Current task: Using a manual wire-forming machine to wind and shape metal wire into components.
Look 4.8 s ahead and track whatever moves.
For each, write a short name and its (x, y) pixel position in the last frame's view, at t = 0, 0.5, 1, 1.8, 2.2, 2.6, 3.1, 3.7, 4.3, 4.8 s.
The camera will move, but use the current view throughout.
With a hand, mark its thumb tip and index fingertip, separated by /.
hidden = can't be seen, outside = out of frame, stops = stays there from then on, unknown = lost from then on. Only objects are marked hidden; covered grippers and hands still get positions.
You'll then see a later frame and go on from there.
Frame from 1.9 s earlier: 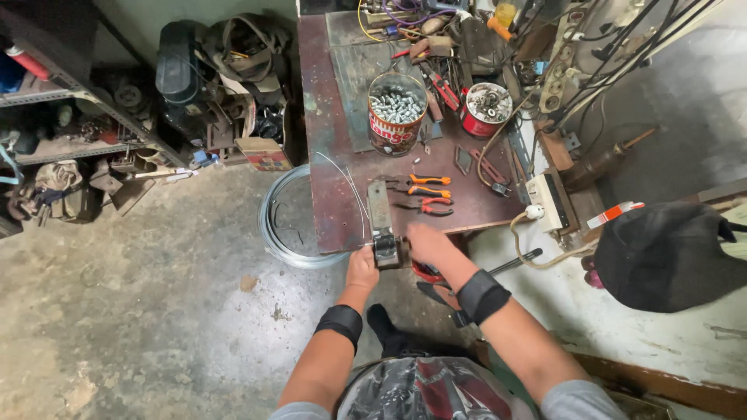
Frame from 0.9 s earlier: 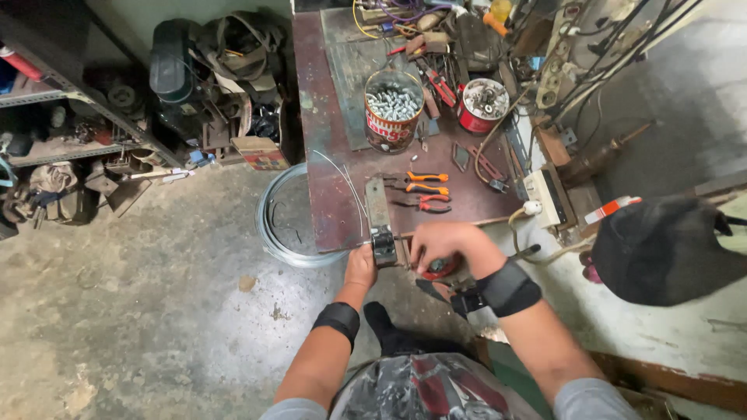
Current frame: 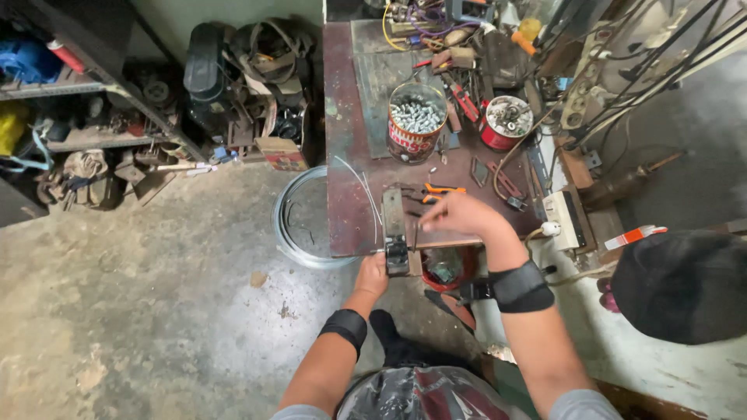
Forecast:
metal crank handle: (416, 236) (415, 261) (412, 231) (412, 230) (417, 266) (418, 233) (412, 241) (414, 249) (415, 260) (419, 264)
right hand: (428, 242)/(424, 237) (424, 270)/(429, 258) (419, 225)/(415, 217) (416, 223)/(414, 215) (429, 288)/(426, 280) (427, 230)/(423, 223) (417, 233)/(416, 225) (419, 244)/(416, 240) (419, 265)/(422, 267) (429, 281)/(426, 278)

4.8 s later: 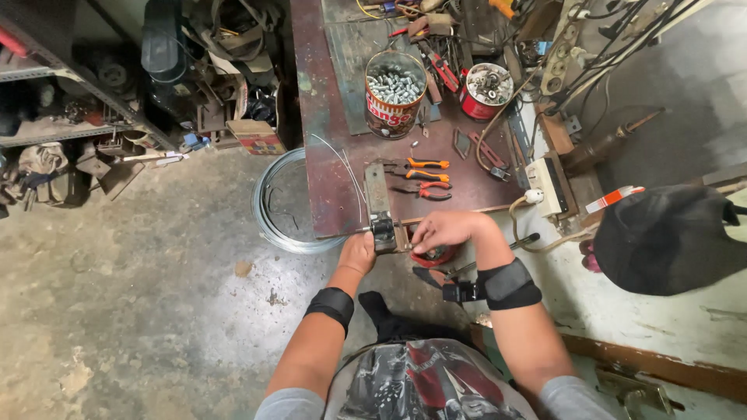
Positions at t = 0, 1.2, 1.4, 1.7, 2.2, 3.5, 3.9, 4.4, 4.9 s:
metal crank handle: (407, 237) (401, 211) (395, 210) (403, 242) (395, 206) (405, 241) (396, 206) (405, 229) (400, 235)
right hand: (418, 253)/(415, 250) (410, 207)/(406, 199) (399, 204)/(398, 199) (420, 265)/(410, 254) (401, 198)/(396, 194) (420, 259)/(412, 253) (404, 198)/(395, 191) (417, 235)/(409, 227) (408, 256)/(407, 247)

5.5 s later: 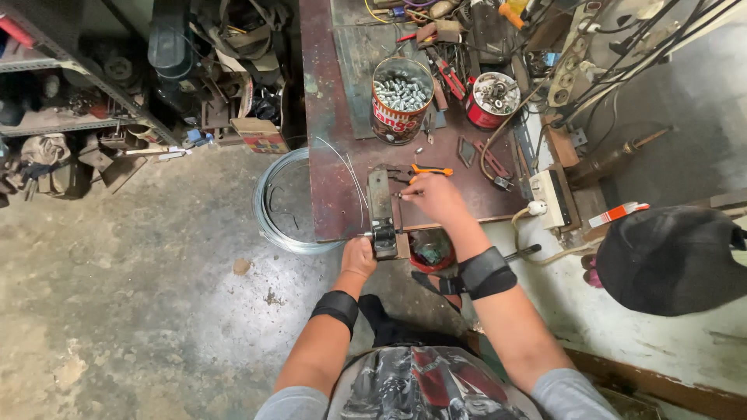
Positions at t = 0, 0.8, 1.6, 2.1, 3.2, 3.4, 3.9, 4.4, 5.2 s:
metal crank handle: (400, 210) (408, 251) (409, 242) (409, 231) (400, 211) (403, 212) (407, 228) (408, 221) (403, 211)
thin length of steel wire: (356, 183) (357, 184) (357, 185) (356, 185) (354, 180) (352, 180) (356, 181) (340, 219) (353, 196)
small silver wire coil: hidden hidden hidden hidden (368, 230) (365, 231) (354, 224) (342, 218) (368, 191)
left hand: (368, 237)/(370, 249) (369, 237)/(374, 243) (370, 236)/(376, 242) (371, 236)/(369, 248) (356, 229)/(371, 230) (364, 228)/(367, 231) (364, 222)/(364, 238) (348, 220)/(339, 218) (366, 194)/(360, 185)
right hand: (406, 199)/(405, 191) (422, 272)/(414, 262) (425, 255)/(415, 247) (422, 238)/(415, 224) (406, 202)/(406, 195) (412, 201)/(413, 204) (411, 232)/(411, 226) (417, 212)/(422, 206) (423, 216)/(423, 208)

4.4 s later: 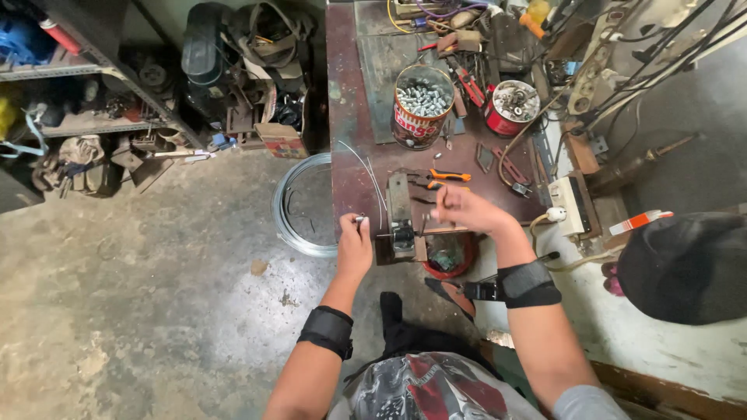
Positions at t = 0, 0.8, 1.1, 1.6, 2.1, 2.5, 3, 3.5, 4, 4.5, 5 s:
thin length of steel wire: (357, 219) (371, 197) (374, 174) (371, 133) (333, 125) (330, 121) (331, 121) (328, 119) (330, 119) (329, 126) (333, 129)
orange-handled cutting pliers: (439, 180) (439, 180) (434, 169) (433, 161) (431, 152) (425, 138) (425, 139) (426, 140) (426, 149) (424, 153) (424, 157)
small silver wire coil: (360, 218) (386, 191) (394, 168) (394, 128) (390, 129) (388, 135) (391, 138) (390, 140) hidden hidden hidden
left hand: (365, 220)/(356, 218) (384, 195)/(379, 186) (395, 174)/(393, 163) (386, 134)/(388, 128) (373, 134)/(386, 130) (380, 139)/(381, 136) (383, 141)/(382, 138) (387, 144)/(385, 140) (385, 155)/(386, 146) (387, 160)/(385, 150) (386, 164)/(384, 154)
right hand: (434, 215)/(440, 209) (440, 220)/(440, 212) (443, 181)/(443, 172) (444, 179)/(446, 166) (440, 160)/(439, 150) (448, 143)/(439, 132) (446, 138)/(438, 131) (447, 141)/(439, 136) (444, 159)/(434, 139) (441, 152)/(437, 144) (437, 159)/(438, 153)

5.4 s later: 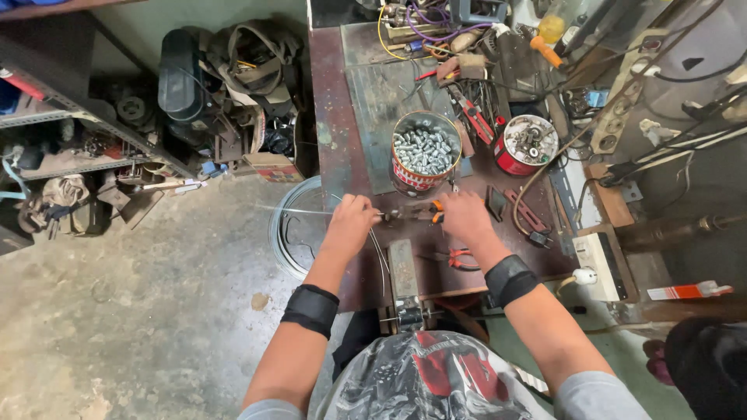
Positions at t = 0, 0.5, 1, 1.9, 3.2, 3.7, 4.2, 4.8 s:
thin length of steel wire: (317, 212) (321, 215) (322, 227) (308, 249) (313, 242) (309, 254) stops
orange-handled cutting pliers: (430, 212) (433, 221) (433, 227) (421, 232) (429, 232) stops
small silver wire coil: (394, 213) (385, 218) (385, 218) (385, 218) (413, 208) (404, 225) (387, 224) (383, 216)
left hand: (377, 222)/(377, 213) (382, 230)/(383, 222) (386, 251)/(386, 251) (382, 253)/(377, 245) (383, 231)/(381, 220) (399, 237)/(397, 222) (387, 229)/(384, 217) (383, 223)/(385, 210)
right hand: (447, 215)/(446, 203) (451, 232)/(446, 208) (452, 240)/(449, 213) (417, 225)/(409, 213) (418, 212)/(415, 200) (413, 226)/(410, 221) (438, 259)/(437, 243) (450, 272)/(448, 237)

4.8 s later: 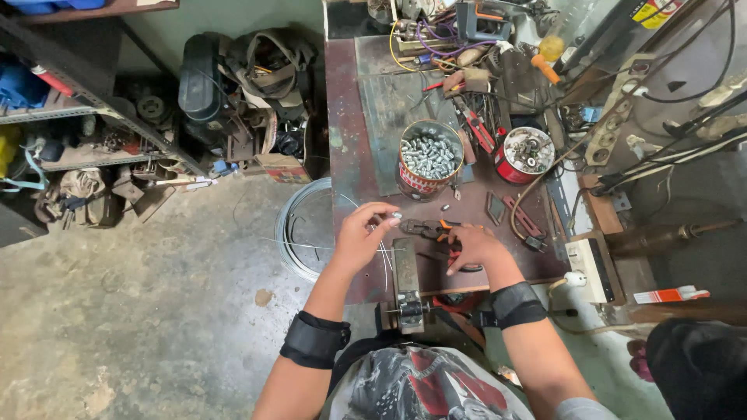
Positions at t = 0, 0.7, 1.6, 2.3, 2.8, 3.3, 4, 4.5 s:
red-handled needle-nose pliers: (454, 257) (454, 261) (456, 262) (433, 226) (426, 231) stops
right hand: (453, 275)/(452, 242) (458, 275)/(465, 249) (455, 268)/(466, 265) (442, 215)/(432, 231) (435, 223)/(423, 236) (433, 221)/(422, 236) (427, 219)/(424, 239) (423, 221)/(420, 231)

